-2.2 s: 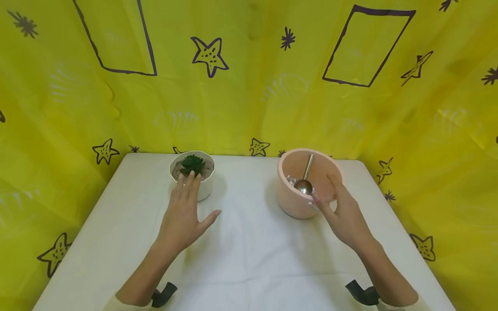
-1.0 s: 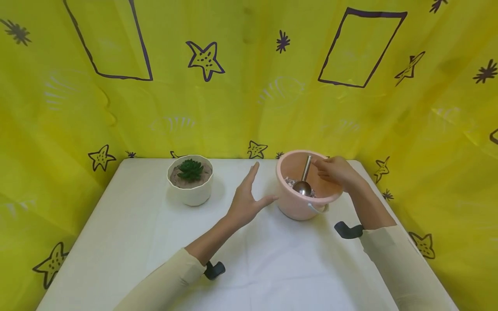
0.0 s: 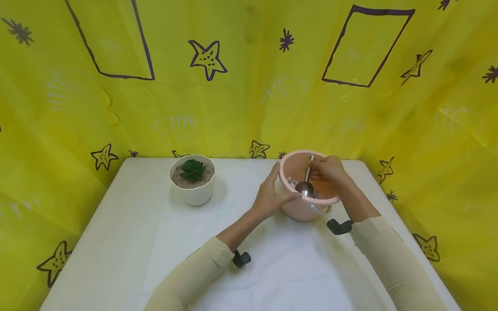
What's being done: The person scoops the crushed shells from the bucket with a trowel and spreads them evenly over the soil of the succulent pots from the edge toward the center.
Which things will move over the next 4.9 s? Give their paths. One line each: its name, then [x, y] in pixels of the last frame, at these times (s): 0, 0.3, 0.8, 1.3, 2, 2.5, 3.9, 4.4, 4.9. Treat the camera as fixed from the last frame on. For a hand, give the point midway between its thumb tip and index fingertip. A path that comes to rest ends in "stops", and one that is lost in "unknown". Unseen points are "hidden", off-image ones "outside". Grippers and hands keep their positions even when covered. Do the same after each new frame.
metal scoop trowel: [305, 185] [305, 186] [310, 172] [309, 174] [308, 175] [309, 176] [306, 182] [302, 188] [303, 188]
right hand: [313, 163] [311, 163] [327, 145] [319, 155] [319, 155] [321, 155] [320, 161] [313, 170] [312, 170]

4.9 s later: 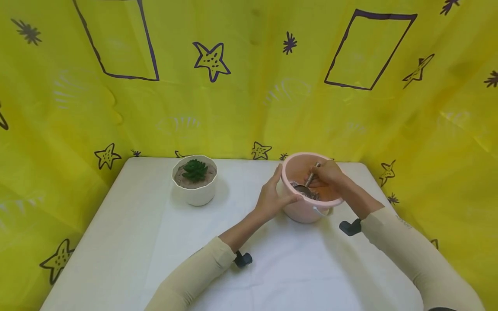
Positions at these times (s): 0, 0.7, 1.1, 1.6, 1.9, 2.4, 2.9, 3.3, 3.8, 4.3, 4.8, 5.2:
metal scoop trowel: [304, 189] [304, 187] [305, 187] [307, 185] [309, 183] [309, 180] [309, 177] [310, 175] stops
right hand: [314, 172] [316, 170] [317, 167] [320, 165] [325, 161] [324, 159] [328, 158] [331, 158] stops

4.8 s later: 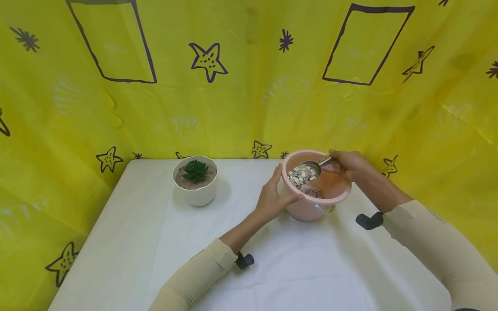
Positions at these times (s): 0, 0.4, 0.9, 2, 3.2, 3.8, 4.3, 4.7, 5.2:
metal scoop trowel: [308, 171] [308, 171] [310, 168] [326, 163] [315, 156] [291, 152] [272, 148] [260, 147] [247, 144]
left hand: [296, 179] [296, 179] [297, 179] [296, 179] [296, 178] [293, 181] [285, 184] [275, 189] [244, 176]
right hand: [332, 154] [332, 154] [335, 154] [353, 152] [343, 146] [316, 140] [299, 135] [287, 132] [273, 129]

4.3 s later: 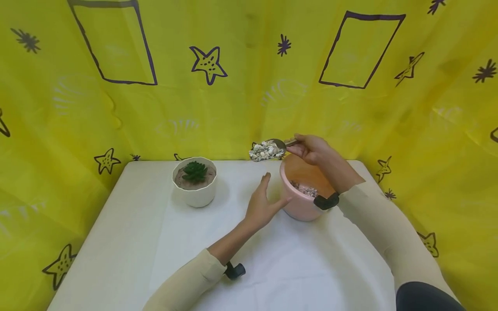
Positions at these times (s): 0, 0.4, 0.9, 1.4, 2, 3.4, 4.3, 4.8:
metal scoop trowel: [271, 149] [259, 148] [246, 146] [231, 144] [226, 150] [224, 159] stops
left hand: [283, 184] [274, 189] [244, 176] [206, 170] [194, 174] [191, 179] stops
right hand: [297, 137] [285, 134] [271, 130] [257, 128] [253, 132] [249, 139] stops

